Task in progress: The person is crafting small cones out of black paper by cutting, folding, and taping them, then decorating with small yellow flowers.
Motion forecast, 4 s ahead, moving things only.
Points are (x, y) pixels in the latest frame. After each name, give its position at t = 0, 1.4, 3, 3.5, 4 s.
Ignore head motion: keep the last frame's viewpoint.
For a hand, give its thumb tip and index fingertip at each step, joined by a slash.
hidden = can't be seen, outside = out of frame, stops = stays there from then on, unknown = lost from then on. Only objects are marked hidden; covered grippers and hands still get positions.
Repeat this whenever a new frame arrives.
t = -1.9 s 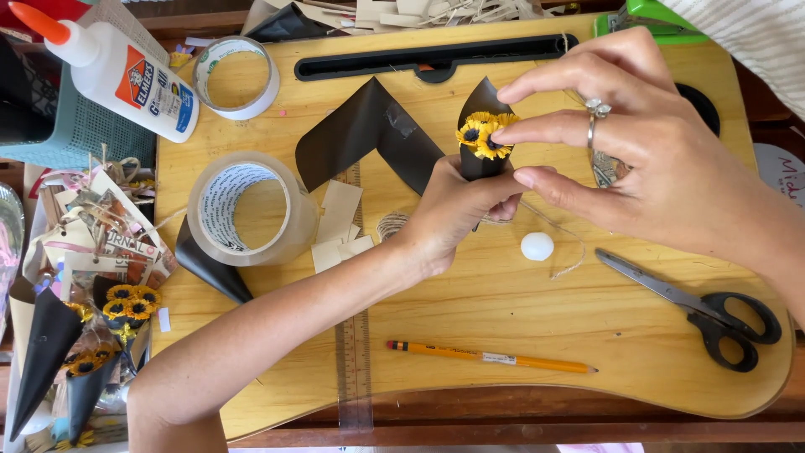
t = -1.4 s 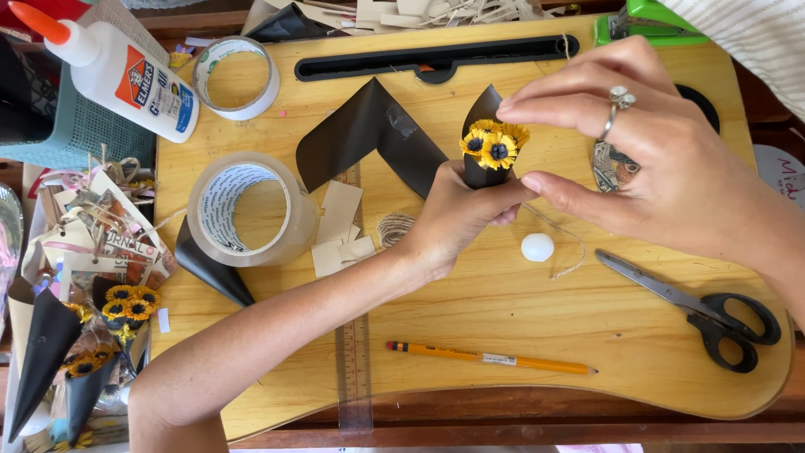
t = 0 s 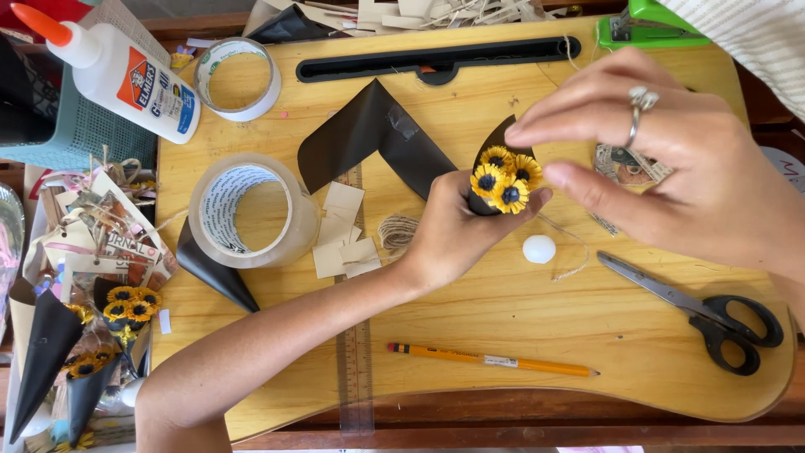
small black paper cone wrapper: (485, 195) (484, 223) (400, 266) (404, 277) (404, 292)
yellow flower bunch on foam ball: (506, 177) (517, 205) (573, 218) stops
left hand: (544, 200)/(504, 222) (519, 262)/(518, 261) (401, 294)/(397, 306) (398, 296)/(387, 312) (397, 297)/(374, 324)
right hand: (544, 171)/(514, 138) (533, 232)/(524, 203) unknown

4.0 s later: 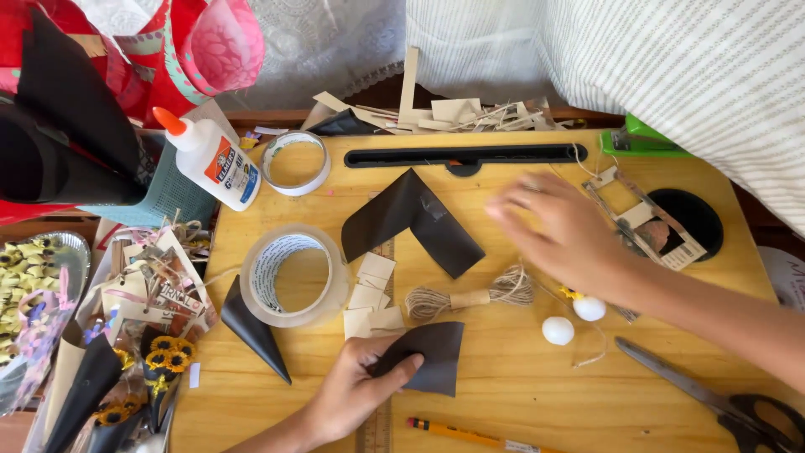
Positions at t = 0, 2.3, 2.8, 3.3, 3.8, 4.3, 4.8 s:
small black paper cone wrapper: (424, 357) (70, 346) stops
large black paper cone sheet: hidden hidden hidden hidden (469, 246) (476, 261) (488, 257)
right hand: (495, 226)/(490, 211) (590, 172)/(570, 163) (606, 176)/(586, 169) (616, 176)/(592, 164) (505, 295)/(490, 253) (489, 313)/(487, 292) (498, 297)/(489, 287)

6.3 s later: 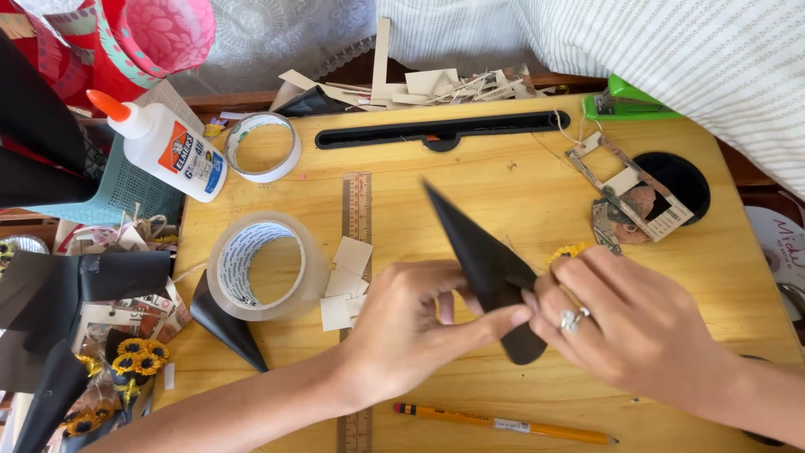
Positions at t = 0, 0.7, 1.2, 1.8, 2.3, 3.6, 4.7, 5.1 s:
large black paper cone sheet: (491, 271) (520, 282) (561, 321) (577, 328) (577, 330) (535, 354) (617, 329) (689, 252)
black-handled scissors: (761, 435) (761, 435) (761, 435) (761, 435) (761, 435) (761, 435) (748, 395) outside
left hand: (521, 317)/(507, 316) (525, 304)/(465, 336) (518, 325)/(472, 353) (550, 352)/(514, 323) (520, 299)/(493, 338) (492, 342)/(516, 313) (504, 331)/(544, 239) (528, 301)/(557, 162)
right hand: (527, 293)/(553, 293) (559, 279)/(553, 274) (625, 283)/(616, 261) (570, 273)/(569, 266) (593, 253)/(597, 254) (565, 288)/(535, 259) (775, 433)/(772, 406) outside/(737, 429)

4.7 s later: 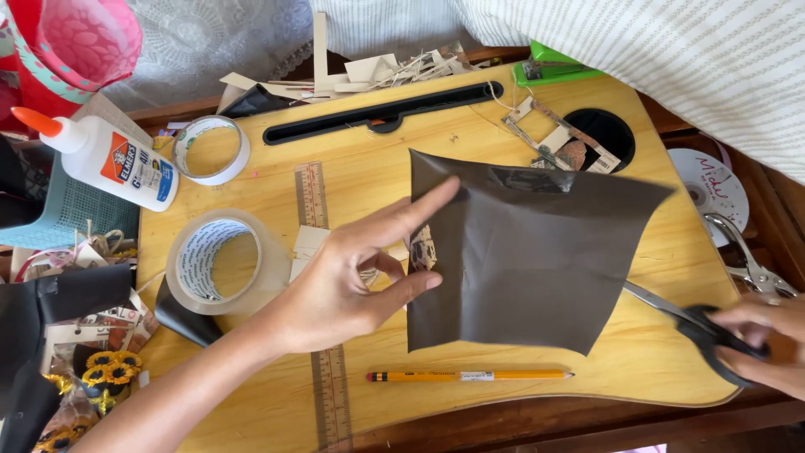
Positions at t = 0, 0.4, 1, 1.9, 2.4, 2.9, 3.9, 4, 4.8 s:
large black paper cone sheet: (526, 255) (549, 167) (618, 245) (561, 179) (521, 83) (530, 118) (558, 154) (559, 158) (549, 170)
black-handled scissors: (689, 320) (719, 413) (535, 389) (510, 326) (508, 287) (504, 293) (514, 280) (515, 279) (525, 275)
left hand: (435, 277)/(452, 185) (436, 238)/(429, 104) (493, 297)/(504, 172) (469, 235)/(463, 126) (445, 159)/(427, 44) (453, 192)/(442, 76) (475, 217)/(473, 116) (477, 220)/(476, 120) (490, 239)/(497, 132)
right hand: (719, 351)/(714, 327) (710, 411)/(682, 350) (517, 407)/(482, 378) (498, 398)/(493, 369) (498, 360)/(493, 341) (496, 362)/(489, 335) (498, 348)/(492, 326) (500, 348)/(495, 329) (502, 339)/(495, 319)

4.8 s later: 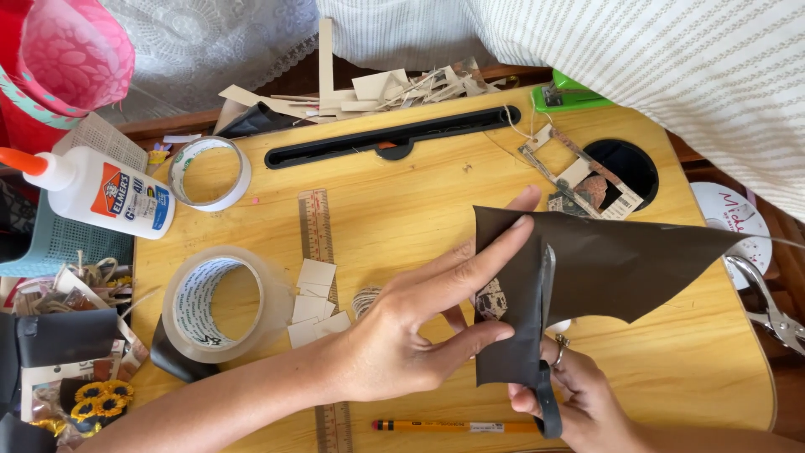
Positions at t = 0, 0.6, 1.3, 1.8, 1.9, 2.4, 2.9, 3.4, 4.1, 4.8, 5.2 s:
large black paper cone sheet: (585, 267) (554, 247) (510, 292) (510, 281) (497, 289) (464, 280) (477, 297) (497, 294) (490, 292) (490, 293) (491, 304)
black-handled scissors: (543, 346) (579, 380) (663, 206) (667, 224) (649, 230) (594, 402) (582, 391) (582, 386) (580, 380) (582, 377) (575, 378)
left hand: (512, 326)/(529, 223) (474, 240)/(458, 163) (413, 240)/(457, 202) (466, 291)/(486, 200) (451, 274)/(490, 225) (438, 283)/(477, 218) (457, 301)/(491, 219) (460, 305)/(493, 237) (461, 305)/(478, 239) (460, 313)/(473, 249) (465, 326)/(481, 260)
right hand: (512, 393)/(505, 369) (605, 413)/(562, 412) (568, 273)/(561, 256) (567, 273)/(568, 257) (568, 293)/(586, 299) outside/(594, 427) outside/(561, 406) outside/(567, 403) outside/(559, 400) outside/(557, 390) outside/(550, 392)

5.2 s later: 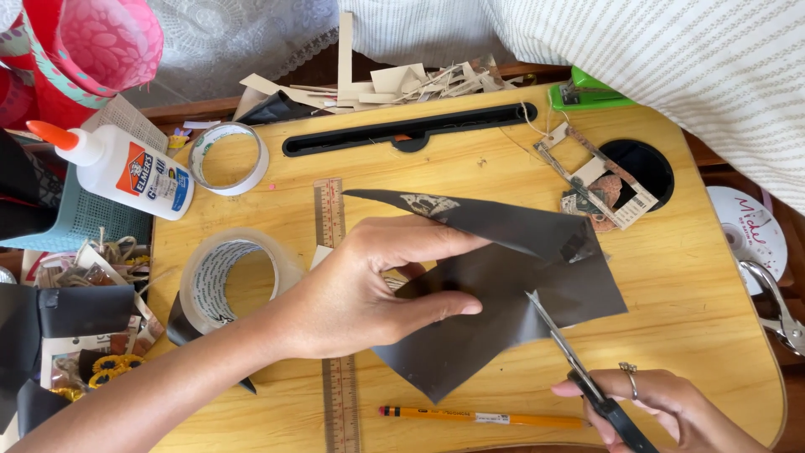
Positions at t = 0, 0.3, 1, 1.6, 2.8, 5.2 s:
large black paper cone sheet: (503, 289) (506, 297) (505, 309) (504, 324) (509, 336) (19, 331)
black-handled scissors: (581, 372) (578, 370) (576, 373) (578, 382) (571, 375) (702, 336)
left hand: (477, 310)/(496, 246) (481, 319)/(503, 251) (475, 314)/(498, 250) (485, 340)/(515, 281) (499, 356)/(534, 272) outside/(118, 404)
right hand: outside/(556, 385) (598, 450)/(552, 385) (594, 452)/(545, 385) (582, 448)/(549, 403) (581, 439)/(555, 406) (710, 414)/(643, 348)

